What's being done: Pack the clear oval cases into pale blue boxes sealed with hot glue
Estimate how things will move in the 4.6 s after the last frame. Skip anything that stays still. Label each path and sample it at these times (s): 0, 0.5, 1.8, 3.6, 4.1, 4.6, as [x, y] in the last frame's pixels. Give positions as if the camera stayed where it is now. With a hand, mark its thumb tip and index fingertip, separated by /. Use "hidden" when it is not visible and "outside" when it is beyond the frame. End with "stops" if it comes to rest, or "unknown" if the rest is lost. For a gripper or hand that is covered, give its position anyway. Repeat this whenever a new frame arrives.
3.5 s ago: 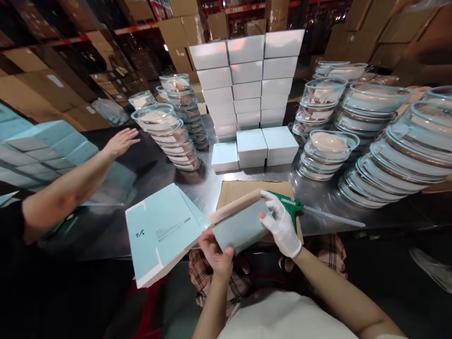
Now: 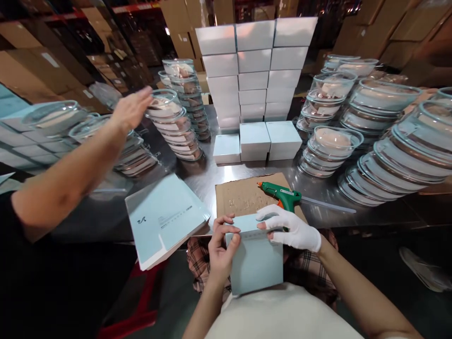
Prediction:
pale blue box: [256, 254] [228, 187] [227, 140] stops
pale blue box: [165, 218] [165, 218] [157, 232] [227, 257] [250, 244] [268, 246]
left hand: [237, 232]/[239, 233] [216, 193]/[201, 181] [140, 223]/[131, 216] [204, 272]/[200, 244] [236, 266]/[230, 257] [246, 261]/[239, 241]
right hand: [268, 236]/[260, 229] [284, 189]/[290, 169] [283, 222]/[274, 214] [279, 246]/[266, 234] [287, 267]/[287, 216] [286, 238]/[288, 228]

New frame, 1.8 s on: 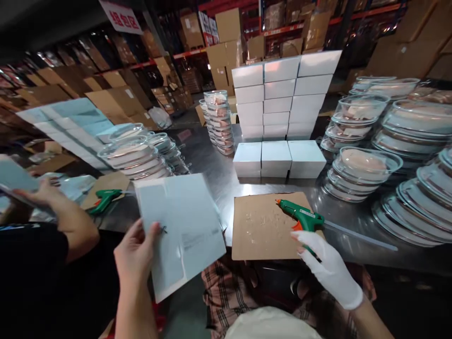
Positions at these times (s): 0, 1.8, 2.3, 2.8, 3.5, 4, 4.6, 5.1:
green hot glue gun: [302, 215] [302, 215] [302, 215] [302, 215] [301, 216] [308, 264] [311, 260] [306, 222]
pale blue box: [180, 234] [238, 271] [261, 262] [280, 268] [270, 279] [274, 275] [271, 273] [269, 274]
left hand: [168, 223]/[161, 216] [214, 282]/[213, 253] [246, 284]/[240, 274] [256, 280]/[250, 258] [255, 270]/[251, 261] [269, 260]/[264, 251] [265, 263]/[260, 253] [255, 264]/[250, 254]
right hand: [297, 244]/[289, 235] [292, 271]/[279, 255] [299, 296]/[302, 239] [300, 263]/[304, 252] [305, 232]/[309, 238] [300, 278]/[299, 270] [305, 277]/[311, 278] [304, 224]/[305, 237]

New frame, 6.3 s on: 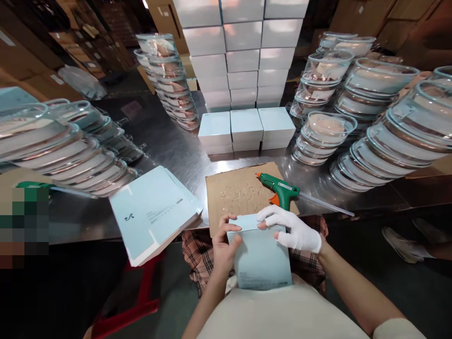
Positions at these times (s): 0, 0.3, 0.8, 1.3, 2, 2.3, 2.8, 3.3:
pale blue box: [260, 252] [220, 228] [240, 223] [198, 218] [249, 208] [250, 211] [246, 212] [242, 212]
clear oval case: [330, 125] [330, 125] [330, 125] [330, 126] [309, 174] [285, 166] [254, 217] hidden
right hand: [271, 235]/[260, 227] [283, 261]/[274, 238] [291, 187]/[282, 175] [315, 113]/[324, 109] [315, 198]/[297, 158] [275, 204]/[249, 204] [281, 239]/[268, 217] [264, 206]/[262, 199]

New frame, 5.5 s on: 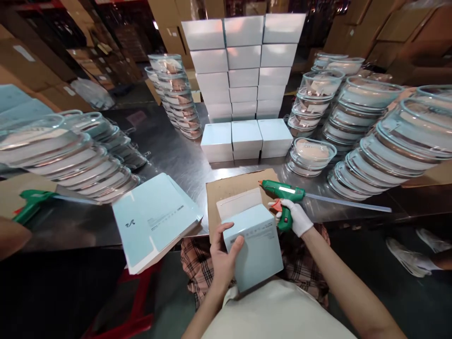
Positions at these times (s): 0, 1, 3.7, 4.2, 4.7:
pale blue box: [253, 247] [254, 250] [279, 122] stops
pale blue box: [155, 219] [155, 219] [250, 250] [258, 275] [262, 243]
left hand: [239, 236]/[231, 228] [240, 235]/[234, 232] [229, 250]/[235, 240] [240, 302]/[244, 255] [253, 267]/[247, 246]
right hand: [280, 199]/[273, 206] [267, 236]/[255, 224] [279, 214]/[270, 213] [280, 242]/[271, 267] [284, 250]/[270, 221]

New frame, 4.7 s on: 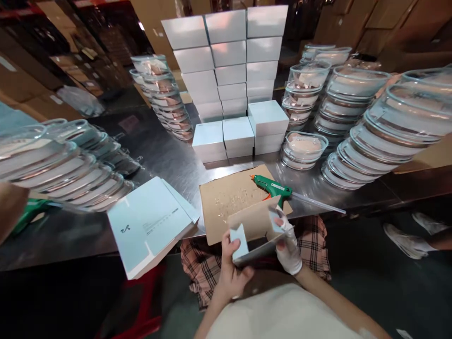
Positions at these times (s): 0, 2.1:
green hot glue gun: [273, 188] [292, 204]
pale blue box: [258, 237] [247, 243]
left hand: [250, 261]/[243, 242] [237, 236]/[230, 228]
right hand: [278, 242]/[265, 215] [277, 210]/[275, 209]

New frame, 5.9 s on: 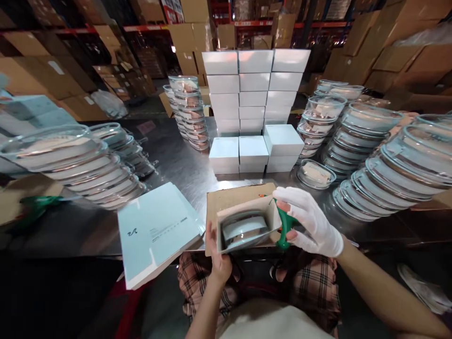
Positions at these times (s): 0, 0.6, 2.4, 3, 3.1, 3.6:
green hot glue gun: [285, 222] [285, 222] [301, 239] [280, 212] [280, 207] [280, 207]
pale blue box: [247, 226] [241, 228] [259, 260] [256, 265] stops
left hand: [224, 256]/[209, 226] [224, 250]/[221, 229] [252, 254]/[245, 246] [241, 252]/[236, 245] [246, 254]/[239, 246] [238, 247]/[227, 234]
right hand: [290, 233]/[282, 202] [261, 218]/[266, 206] [293, 255]/[300, 260] [285, 215]/[285, 219] [272, 222]/[269, 217] [274, 255]/[263, 234]

